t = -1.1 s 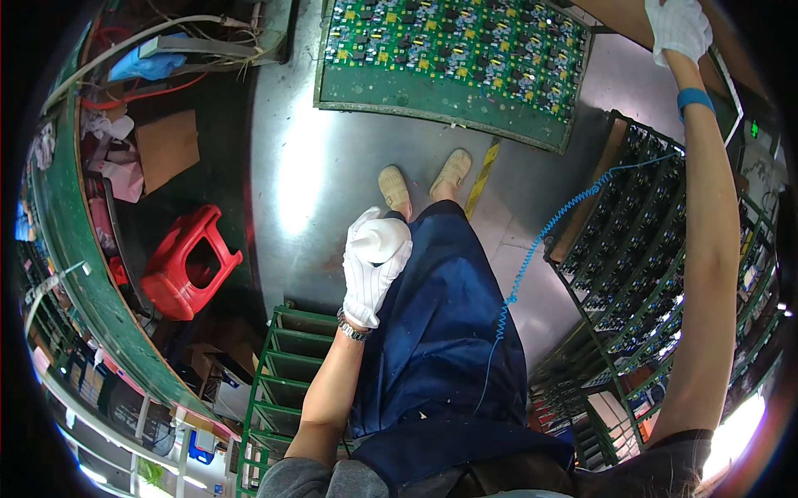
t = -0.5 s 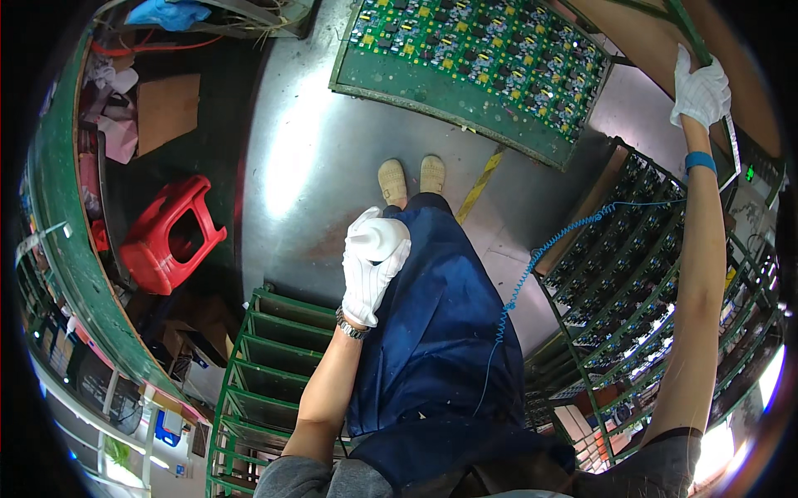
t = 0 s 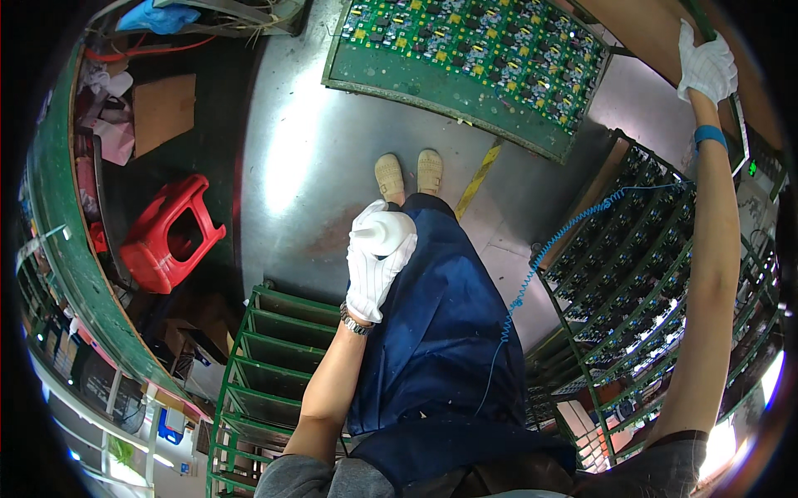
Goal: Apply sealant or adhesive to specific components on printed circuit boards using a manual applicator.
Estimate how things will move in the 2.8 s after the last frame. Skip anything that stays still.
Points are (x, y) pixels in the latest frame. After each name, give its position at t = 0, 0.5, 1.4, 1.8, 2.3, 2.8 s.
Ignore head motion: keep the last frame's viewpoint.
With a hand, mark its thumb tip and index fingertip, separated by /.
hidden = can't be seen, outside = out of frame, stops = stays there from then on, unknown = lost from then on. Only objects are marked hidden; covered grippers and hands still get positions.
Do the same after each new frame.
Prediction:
white glue squeeze bottle: (387, 233) (392, 235) (403, 244) (407, 245) (413, 241) (416, 242)
empty green metal-framed tray: (701, 20) (702, 31) (622, 74) (599, 68) (695, 51) (626, 49)
left hand: (414, 241)/(380, 203) (419, 245)/(388, 208) (429, 254)/(393, 215) (433, 252)/(398, 214) (439, 249)/(402, 211) (444, 249)/(407, 213)

